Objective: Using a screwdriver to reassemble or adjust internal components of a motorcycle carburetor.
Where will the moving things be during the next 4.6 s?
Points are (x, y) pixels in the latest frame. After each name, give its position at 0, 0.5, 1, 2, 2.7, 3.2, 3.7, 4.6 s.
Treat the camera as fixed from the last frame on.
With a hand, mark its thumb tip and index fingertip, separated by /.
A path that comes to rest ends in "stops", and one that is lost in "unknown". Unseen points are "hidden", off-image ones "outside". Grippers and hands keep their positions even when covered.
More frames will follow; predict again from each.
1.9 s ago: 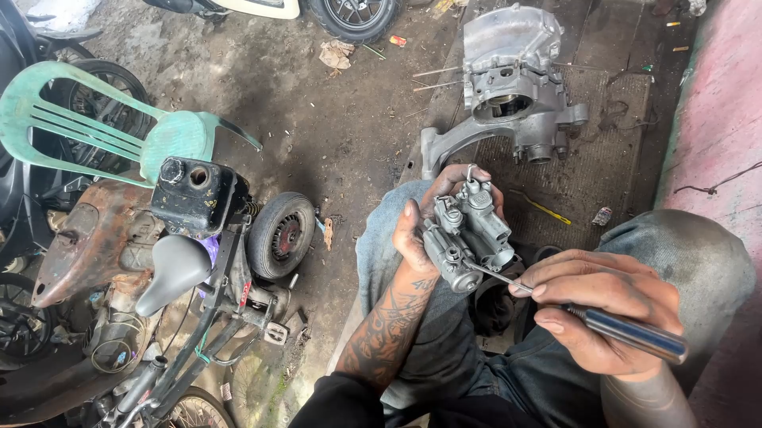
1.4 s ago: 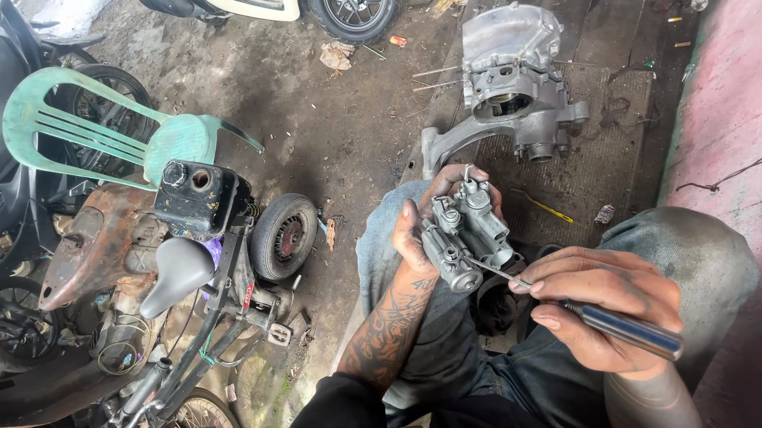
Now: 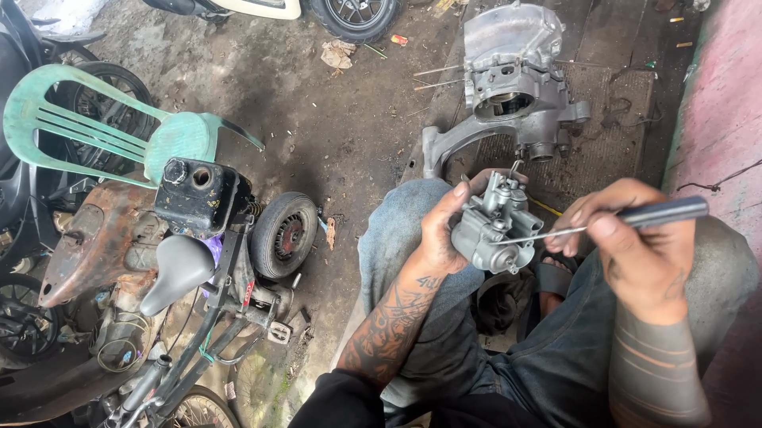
silver metal carburetor: (497, 228) (482, 203) (478, 199) (480, 200) (485, 205) (481, 199) stops
dark-handled screwdriver: (614, 221) (583, 262) (550, 270) (559, 268) (583, 277) (587, 271) (570, 270) (611, 220)
left hand: (465, 184)/(521, 179) (444, 177)/(477, 152) (460, 184)/(439, 138) (466, 187)/(443, 140) (467, 180)/(459, 153) (460, 184)/(442, 141) (458, 183)/(437, 137) (453, 169)/(460, 141)
right hand: (594, 221)/(582, 219) (546, 252)/(550, 247) (516, 250)/(523, 246) (524, 250)/(530, 246) (540, 246)/(533, 248) (540, 244)/(532, 245) (525, 251)/(521, 251) (568, 195)/(559, 213)

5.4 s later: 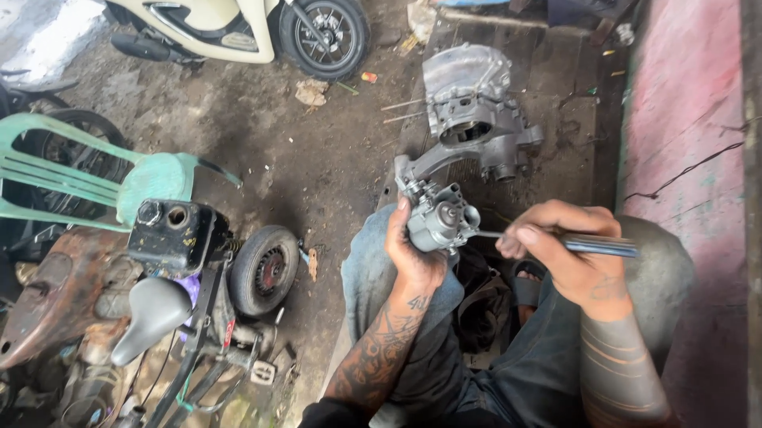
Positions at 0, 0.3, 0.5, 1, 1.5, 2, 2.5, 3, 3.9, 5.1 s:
silver metal carburetor: (438, 219) (434, 220) (432, 218) (440, 226) (434, 229) (430, 228) (435, 229) (460, 244) (460, 245) (465, 250)
dark-handled screwdriver: (562, 243) (567, 248) (550, 248) (553, 235) (549, 229) (556, 231) (569, 221) (578, 254) (584, 266) (585, 269)
left hand: (403, 201)/(420, 176) (394, 202)/(426, 182) (392, 202)/(424, 180) (398, 210)/(422, 170) (389, 218)/(420, 177) (383, 217)/(420, 178) (388, 217)/(418, 176) (425, 223)/(470, 194) (425, 226)/(469, 195) (432, 231)/(480, 202)
right hand: (518, 227)/(510, 239) (526, 227)/(517, 245) (511, 228)/(504, 246) (515, 215)/(505, 239) (515, 211)/(503, 239) (521, 212)/(507, 238) (535, 200)/(519, 226) (540, 242)/(527, 247) (545, 250)/(534, 254) (545, 261)/(534, 264)

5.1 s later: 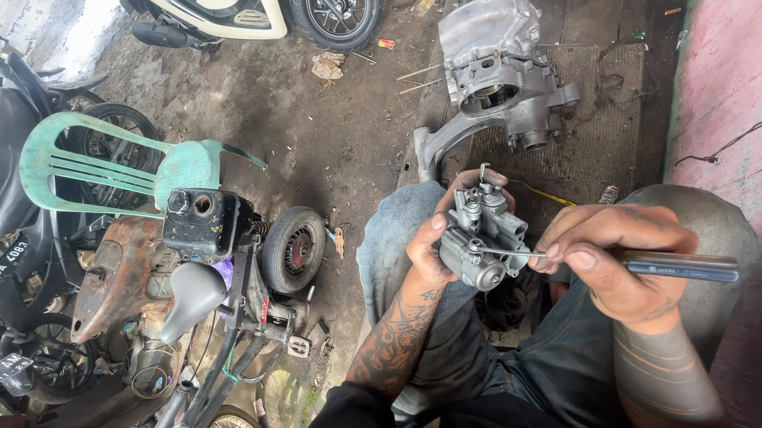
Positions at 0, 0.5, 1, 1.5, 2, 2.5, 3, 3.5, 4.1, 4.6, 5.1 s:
silver metal carburetor: (481, 237) (478, 238) (484, 252) (472, 249) (461, 245) (459, 245) (445, 233) (450, 238) (448, 230) (438, 227) (433, 226)
dark-handled screwdriver: (621, 260) (600, 242) (636, 234) (660, 218) (630, 213) (625, 222) (597, 239) (598, 247) (587, 248) (583, 259) (569, 282)
left hand: (443, 217)/(499, 181) (433, 218)/(497, 183) (440, 235)/(508, 195) (421, 224)/(503, 178) (406, 214)/(495, 148) (405, 211)/(479, 142) (408, 196)/(499, 144) (407, 199)/(505, 148) (398, 191)/(495, 145) (392, 181)/(491, 143) (387, 180)/(488, 142)
right hand: (572, 251)/(560, 253) (545, 219)/(547, 235) (589, 202)/(584, 229) (617, 184)/(600, 210) (591, 182)/(578, 203) (581, 194)/(576, 218) (550, 210)/(550, 232) (545, 220)/(556, 245) (534, 226)/(549, 251) (537, 253)/(538, 255) (519, 279)/(527, 272)

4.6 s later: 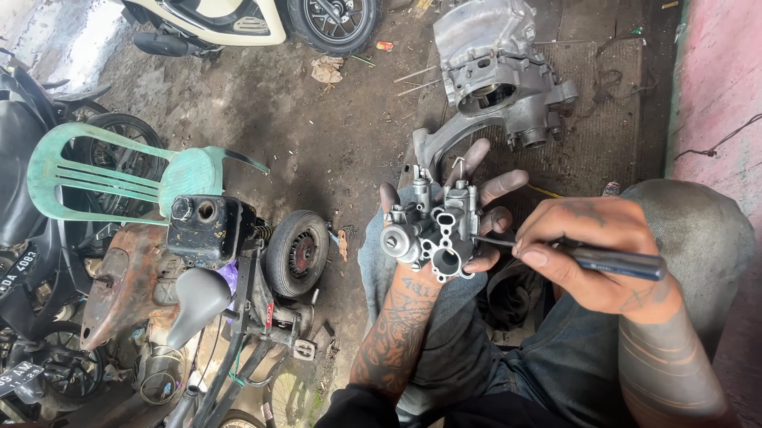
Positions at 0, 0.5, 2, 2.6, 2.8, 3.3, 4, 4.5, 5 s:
silver metal carburetor: (432, 227) (427, 227) (422, 223) (425, 226) (425, 226) (426, 229) (439, 234) (441, 241) (475, 257)
dark-handled screwdriver: (574, 256) (559, 279) (561, 270) (561, 267) (560, 267) (568, 260) (597, 254) stops
left hand: (386, 183)/(483, 143) (381, 182)/(480, 142) (379, 183)/(471, 139) (379, 184)/(449, 133) (377, 184)/(472, 141) (381, 184)/(467, 138) (381, 190)/(485, 147) (386, 195)/(490, 150) (421, 230)/(518, 170)
right hand: (528, 251)/(529, 253) (511, 277)/(519, 270) (511, 269)/(518, 262) (511, 268)/(519, 266) (513, 268)/(519, 264) (521, 258)/(524, 259) (547, 235)/(545, 231) (546, 230)/(545, 237) (542, 240)/(544, 251)

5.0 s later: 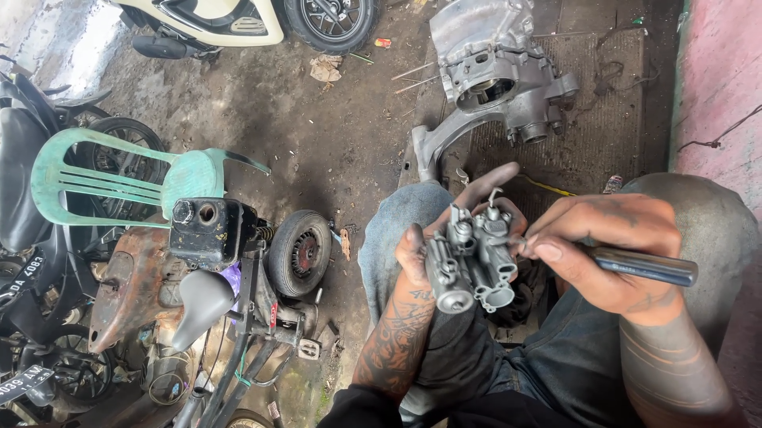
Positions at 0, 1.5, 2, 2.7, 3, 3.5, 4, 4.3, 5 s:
silver metal carburetor: (472, 258) (474, 253) (476, 257) (481, 265) (482, 266) (483, 270) (484, 268) (499, 280) (506, 281)
dark-handled screwdriver: (593, 256) (577, 283) (609, 265) (618, 270) (623, 264) (620, 282) (565, 301) (603, 249) (596, 249)
left hand: (416, 233)/(514, 168) (418, 227)/(512, 164) (421, 231)/(515, 166) (432, 243)/(527, 177) (435, 243)/(529, 177) (434, 245)/(531, 179) (443, 246)/(528, 175) (475, 261)/(553, 195) (492, 258)/(552, 183)
right hand: (538, 240)/(541, 251) (517, 278)/(534, 273) (553, 257)/(558, 246) (559, 263)/(562, 251) (563, 249)/(568, 239) (558, 274)/(564, 267) (502, 277)/(522, 270) (550, 237)/(560, 237) (540, 236)/(559, 238)

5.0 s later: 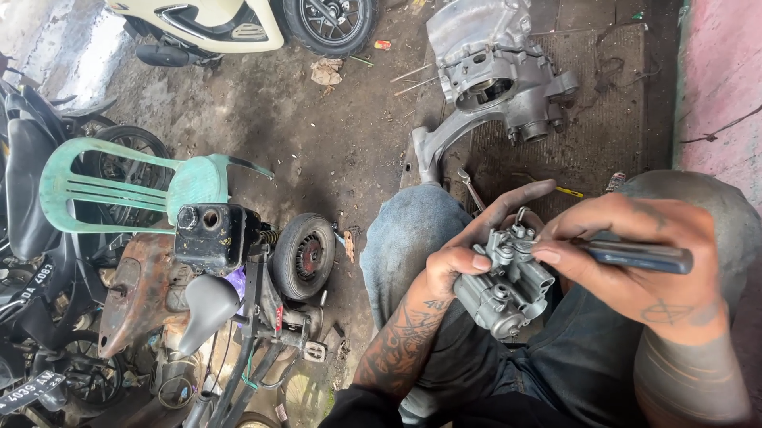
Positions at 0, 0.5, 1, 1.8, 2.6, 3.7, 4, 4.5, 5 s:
silver metal carburetor: (504, 283) (505, 302) (505, 286) (490, 285) stops
dark-handled screwdriver: (593, 250) (614, 258) (596, 303) (618, 269) (613, 271) (614, 274) (622, 274) stops
left hand: (489, 261)/(549, 183) (496, 284)/(555, 258) (498, 261)/(538, 237) (474, 260)/(521, 242) (471, 253)/(517, 233) (473, 257)/(519, 235) stops
right hand: (537, 238)/(556, 239) (562, 258)/(579, 251) (533, 285)/(569, 288) (574, 277)/(577, 255) (557, 270)/(574, 255) (557, 276)/(574, 262) (569, 279)/(578, 258) (567, 279)/(575, 260) (569, 286)/(577, 263)

